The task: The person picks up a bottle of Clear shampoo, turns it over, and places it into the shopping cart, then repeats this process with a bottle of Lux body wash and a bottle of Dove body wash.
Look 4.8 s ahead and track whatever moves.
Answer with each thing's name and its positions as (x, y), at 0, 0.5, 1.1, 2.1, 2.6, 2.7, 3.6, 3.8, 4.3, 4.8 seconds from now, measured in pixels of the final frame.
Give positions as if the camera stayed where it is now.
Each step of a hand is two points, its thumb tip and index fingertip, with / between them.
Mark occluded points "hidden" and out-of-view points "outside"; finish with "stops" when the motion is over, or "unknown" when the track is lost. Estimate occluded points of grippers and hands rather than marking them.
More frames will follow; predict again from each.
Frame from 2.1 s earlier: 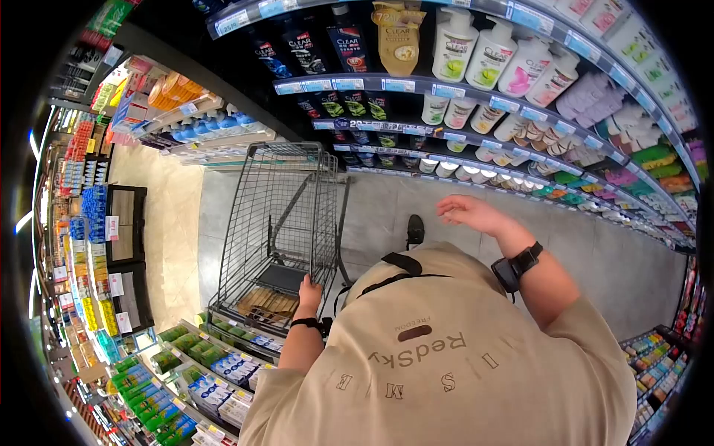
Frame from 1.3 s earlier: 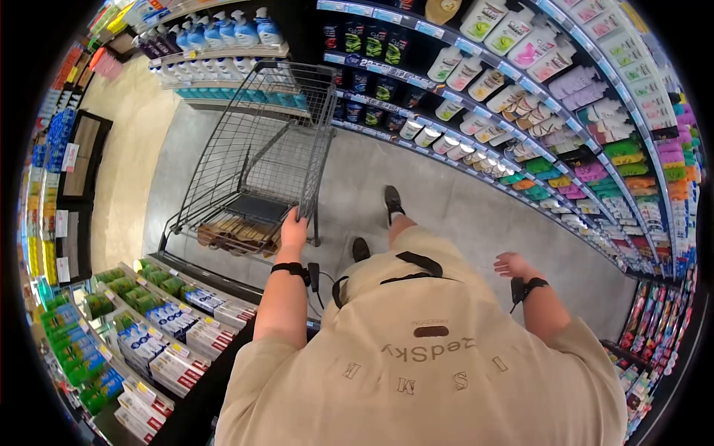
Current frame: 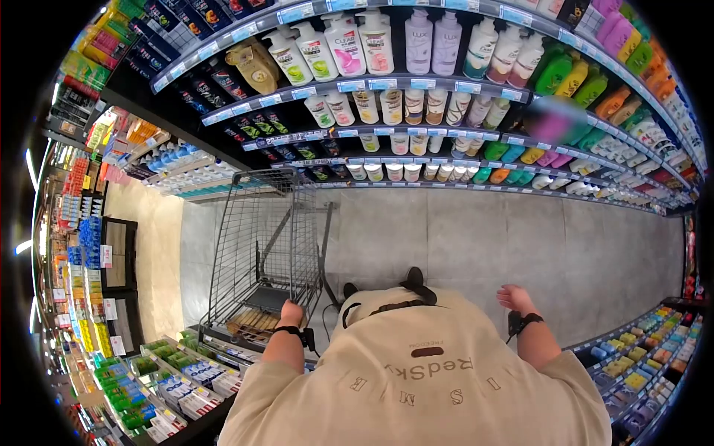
gray wire shopping cart: (268, 254) (288, 258) (296, 251) (306, 232) (300, 213) (298, 208) (293, 187) stops
left hand: (297, 306)/(294, 300) (324, 312)/(318, 306) (329, 304)/(324, 294) (332, 237)/(324, 240) (332, 230)/(325, 229) (331, 228)/(325, 227) (334, 218)/(326, 228) (334, 220)/(326, 228) (323, 204)/(317, 204) (320, 114)/(318, 106)
right hand: (506, 283)/(502, 283) (515, 271)/(510, 272) (518, 272)/(513, 272) (522, 297)/(517, 299) (516, 268)/(512, 270) (513, 259)/(509, 261) (496, 218)/(492, 220) (489, 206)/(484, 207) (496, 161)/(492, 164) (449, 103)/(441, 100)

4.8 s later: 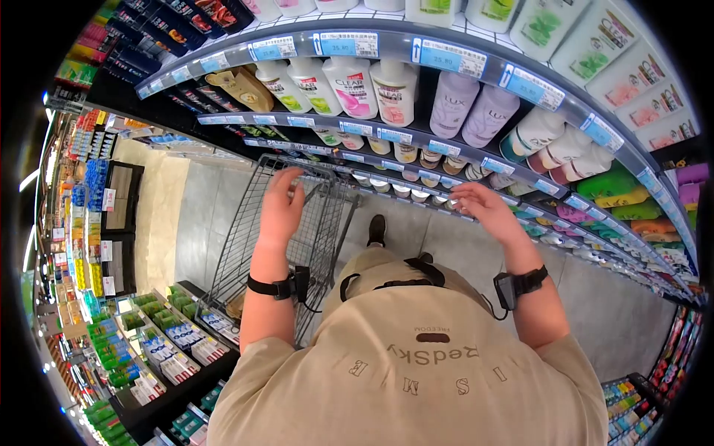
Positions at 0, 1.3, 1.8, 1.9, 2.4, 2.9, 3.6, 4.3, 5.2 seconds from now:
white Clear pump bottle with magenta swirl: (351, 87) (360, 106) (354, 126) (350, 129) (366, 163) (381, 225) (340, 282) (250, 336) (262, 330)
left hand: (302, 184)/(303, 170) (342, 108)/(340, 95) (338, 117)/(347, 91) (336, 120)/(345, 94) (357, 164)/(353, 126) (396, 237)/(374, 206) (317, 302)/(303, 273) (223, 366)/(218, 358) (239, 359)/(236, 351)
right hand: (462, 198)/(455, 188) (367, 108)/(363, 77) (360, 122)/(351, 88) (358, 126)/(347, 89) (376, 160)/(363, 127) (415, 246)/(397, 222) (380, 305)/(365, 287) (251, 336)/(249, 328) (253, 308)/(255, 306)

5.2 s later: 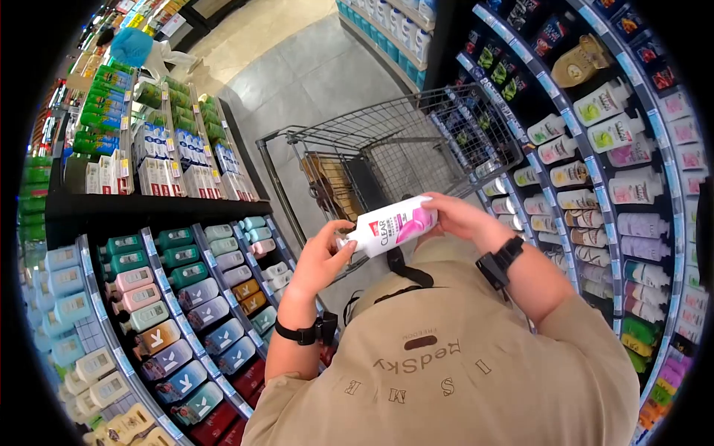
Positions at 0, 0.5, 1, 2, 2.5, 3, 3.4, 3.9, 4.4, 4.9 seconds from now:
white Clear pump bottle with magenta swirl: (393, 226) (400, 202) (397, 199) (396, 207) (396, 212) (396, 212) (396, 212) (396, 212) (396, 212) hidden
left hand: (355, 243)/(351, 228) (390, 205)/(387, 205) (398, 207)/(386, 214) (395, 215)/(388, 222) (384, 206)/(380, 202) (325, 206)/(329, 200) (321, 226)/(325, 221) (332, 215)/(337, 208) (449, 186)/(454, 183) (558, 199)/(560, 194)
right hand: (424, 200)/(412, 197) (414, 180)/(408, 184) (396, 198)/(390, 202) (397, 212)/(395, 215) (409, 190)/(405, 194) (449, 185)/(441, 187) (486, 212)/(476, 211) (521, 246)/(512, 239) (566, 282)/(561, 273) (605, 297)/(602, 288)

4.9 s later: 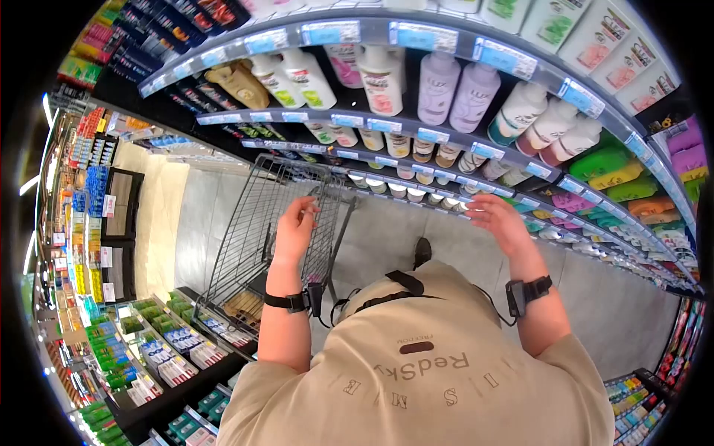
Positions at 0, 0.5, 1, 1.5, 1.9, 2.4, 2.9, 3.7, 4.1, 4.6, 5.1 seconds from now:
round white Clear pump bottle with pink and gold label: (382, 81) (382, 81) (382, 81) (382, 81) (379, 88) (376, 97) (397, 140) (322, 264) (250, 327) (238, 351) (235, 340)
left hand: (310, 207)/(314, 197) (345, 177)/(346, 164) (344, 137)/(344, 120) (357, 92)/(351, 86) (368, 90)/(367, 79) (380, 108)/(381, 87) (388, 148)/(391, 108) (331, 296)/(304, 249) (222, 348)/(208, 323) (209, 363)/(206, 353) (211, 358)/(211, 353)
right hand: (486, 202)/(475, 195) (487, 172)/(473, 168) (442, 143)/(424, 110) (408, 114)/(408, 75) (403, 111)/(403, 77) (401, 124)/(403, 90) (411, 154)/(401, 111) (356, 282)/(335, 259) (286, 336)/(279, 320) (250, 327)/(260, 339) (241, 307)/(250, 321)

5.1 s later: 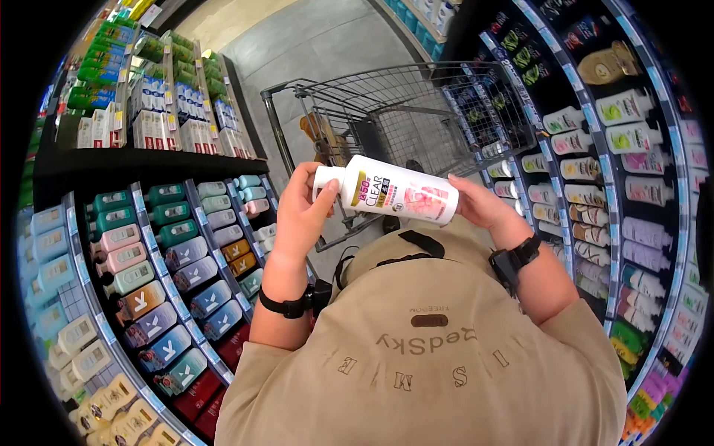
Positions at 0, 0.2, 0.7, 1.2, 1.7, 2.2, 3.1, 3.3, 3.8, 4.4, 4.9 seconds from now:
round white Clear pump bottle with pink and gold label: (396, 192) (399, 171) (420, 134) (410, 142) (401, 151) (400, 150) (399, 152) (400, 151) (398, 152) stops
left hand: (334, 179)/(328, 169) (338, 163)/(340, 168) (401, 118)/(389, 131) (411, 138)/(397, 146) (397, 158)/(387, 163) (398, 158)/(388, 164) (399, 157)/(387, 165) (399, 156)/(388, 165) (398, 156)/(388, 167) (363, 165)/(363, 166) (324, 187)/(328, 185)
right hand: (449, 170)/(423, 186) (446, 142)/(423, 162) (441, 123)/(426, 135) (421, 143)/(414, 144) (407, 158)/(399, 159) (423, 158)/(418, 162) (432, 157)/(425, 163) (434, 157)/(426, 163) (438, 153)/(431, 160) (451, 142)/(443, 143) (484, 173)/(474, 167)

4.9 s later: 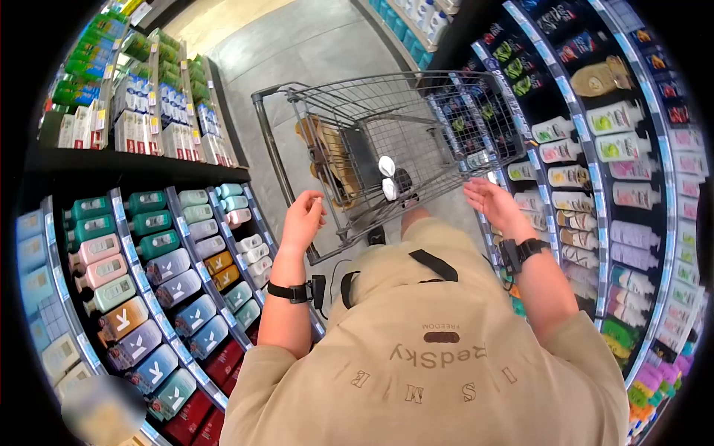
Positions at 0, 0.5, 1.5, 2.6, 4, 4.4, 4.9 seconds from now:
lavender Lux pump bottle: (635, 235) (635, 235) (635, 235) (635, 235) (637, 253) (624, 285) (578, 271)
left hand: (319, 196)/(323, 195) (373, 177)/(377, 175) (557, 228)/(553, 224) (620, 235)/(625, 228) (633, 264)/(650, 252) (621, 299)/(639, 278) (598, 294)/(607, 256)
right hand: (482, 183)/(471, 177) (521, 234)/(513, 225) (579, 307)/(578, 296) (624, 300)/(631, 283) (634, 297)/(649, 274) (605, 307)/(617, 281) (564, 306)/(569, 270)

